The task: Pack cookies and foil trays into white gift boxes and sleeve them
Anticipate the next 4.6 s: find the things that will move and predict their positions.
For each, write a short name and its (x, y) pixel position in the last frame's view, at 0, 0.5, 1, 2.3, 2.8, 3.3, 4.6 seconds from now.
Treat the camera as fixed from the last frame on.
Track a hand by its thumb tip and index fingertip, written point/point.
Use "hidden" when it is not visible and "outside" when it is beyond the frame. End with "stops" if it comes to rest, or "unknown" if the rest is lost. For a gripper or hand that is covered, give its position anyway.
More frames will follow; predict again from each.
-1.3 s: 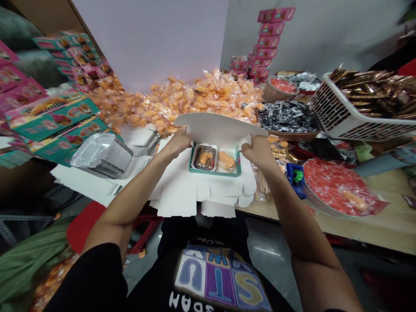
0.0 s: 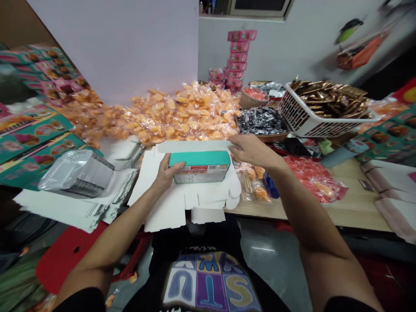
teal printed gift box: (200, 166) (200, 167) (199, 164) (210, 171) (213, 173) (211, 173) (211, 169)
left hand: (185, 163)/(181, 153) (185, 164)/(179, 153) (169, 156)/(169, 159) (216, 173)/(221, 167) (223, 175)/(226, 169) (221, 176)/(226, 169) (231, 172)/(222, 168)
right hand: (231, 149)/(228, 150) (226, 163)/(220, 155) (223, 164)/(217, 155) (281, 178)/(275, 175) (277, 184)/(281, 187) unknown

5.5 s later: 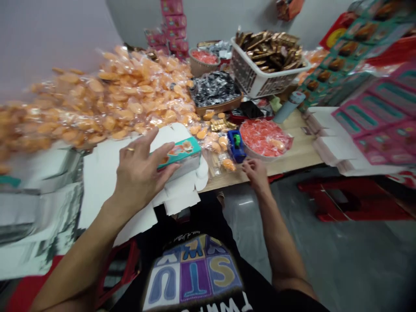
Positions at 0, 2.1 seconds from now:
left hand: (172, 162)/(171, 150) outside
right hand: (238, 162)/(246, 166) (181, 174)/(180, 166)

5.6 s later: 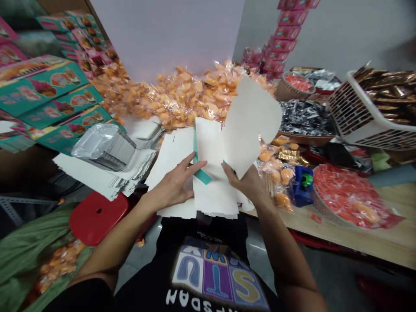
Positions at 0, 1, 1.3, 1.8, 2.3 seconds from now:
folding white and teal gift box: (224, 156) (234, 159) (249, 141) (251, 133) (198, 153)
left hand: (195, 186)/(203, 163) (201, 177)/(193, 174) (211, 182)/(198, 174) (213, 171)/(207, 166) (172, 140)/(180, 139)
right hand: (225, 168)/(225, 165) (205, 183)/(197, 185) (212, 181)/(198, 173) (213, 173)/(203, 169) (210, 178)/(218, 183)

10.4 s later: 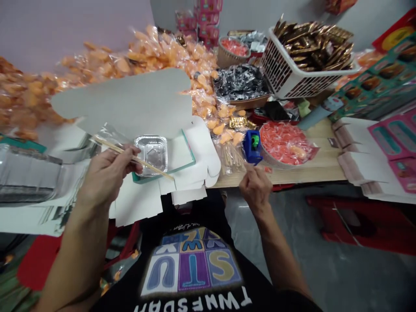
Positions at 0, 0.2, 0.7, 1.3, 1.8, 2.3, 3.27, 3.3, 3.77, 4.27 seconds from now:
aluminium foil tray: (151, 155) (151, 155) (153, 158) (98, 140) (155, 155) (156, 151) stops
plastic-wrapped wooden sticks: (132, 157) (149, 167) (192, 150) (185, 152) (180, 153) stops
left hand: (142, 146)/(138, 154) (150, 156)/(143, 153) (159, 152)/(144, 141) (72, 148)/(67, 147) (155, 165)/(154, 154) (159, 167)/(167, 164) stops
right hand: (247, 174)/(241, 164) (237, 164)/(231, 158) (201, 165)/(191, 152) (160, 161)/(156, 154) (257, 133)/(254, 133) (277, 141)/(270, 132) (225, 122)/(227, 120) (224, 121)/(225, 120) (230, 95)/(234, 81) (243, 73)/(243, 79)

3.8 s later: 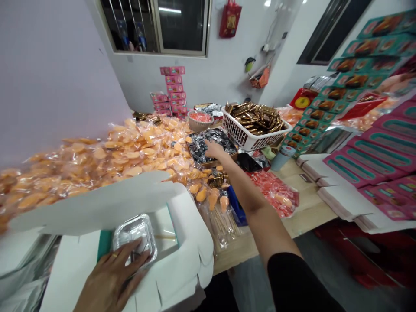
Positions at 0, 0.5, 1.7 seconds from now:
small black sachet: (208, 147) hidden (132, 235)
left hand: (139, 265)/(150, 253) (140, 265)/(149, 251) (139, 271)/(142, 260)
right hand: (206, 156)/(207, 144) (212, 142)/(213, 143) (240, 167)/(244, 159)

